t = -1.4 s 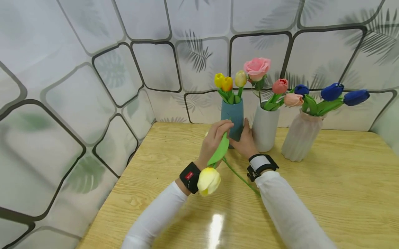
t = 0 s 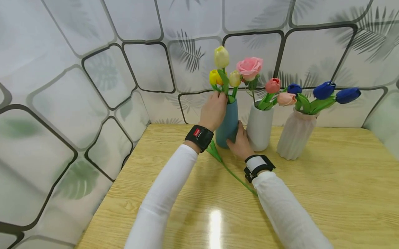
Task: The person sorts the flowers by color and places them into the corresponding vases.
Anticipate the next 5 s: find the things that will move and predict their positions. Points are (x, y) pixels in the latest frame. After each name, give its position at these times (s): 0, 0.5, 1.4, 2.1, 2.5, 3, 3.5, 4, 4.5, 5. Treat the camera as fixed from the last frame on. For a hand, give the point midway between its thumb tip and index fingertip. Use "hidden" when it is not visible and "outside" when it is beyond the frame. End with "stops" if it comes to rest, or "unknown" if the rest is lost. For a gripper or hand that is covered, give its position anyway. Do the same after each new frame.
pale yellow tulip: (223, 73) (232, 77) (229, 92) stops
pale yellow tulip with orange base: (223, 163) (223, 163) (223, 163) (223, 163) (222, 164) (220, 165) (215, 167) (222, 157) (215, 161) (214, 161)
left hand: (226, 98) (221, 104) (217, 134) (243, 188) (241, 186) (241, 188) (243, 186) (244, 174) (234, 172) (239, 172)
right hand: (234, 130) (234, 130) (235, 137) (237, 142) (238, 147) (239, 148) (240, 148) stops

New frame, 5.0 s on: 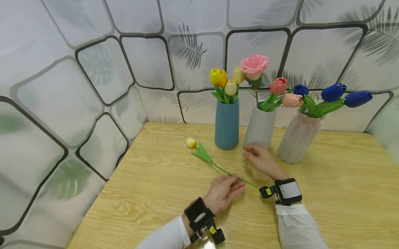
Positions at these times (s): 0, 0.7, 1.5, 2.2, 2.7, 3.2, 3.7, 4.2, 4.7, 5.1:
pale yellow tulip with orange base: (213, 163) (206, 162) (194, 161) (192, 165) (191, 163) (219, 199) (204, 169) (214, 125) (220, 84) (232, 62)
left hand: (239, 175) (229, 171) (230, 171) (236, 171) (241, 168) (233, 160) (220, 123) (230, 101) (230, 96) (230, 92)
right hand: (244, 150) (245, 150) (246, 150) (246, 150) (246, 150) (241, 148) (236, 134) stops

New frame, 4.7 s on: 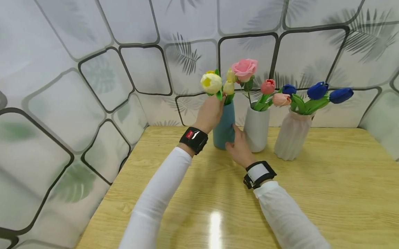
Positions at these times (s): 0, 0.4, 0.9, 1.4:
pale yellow tulip with orange base: (214, 87) (225, 66) (233, 57) hidden

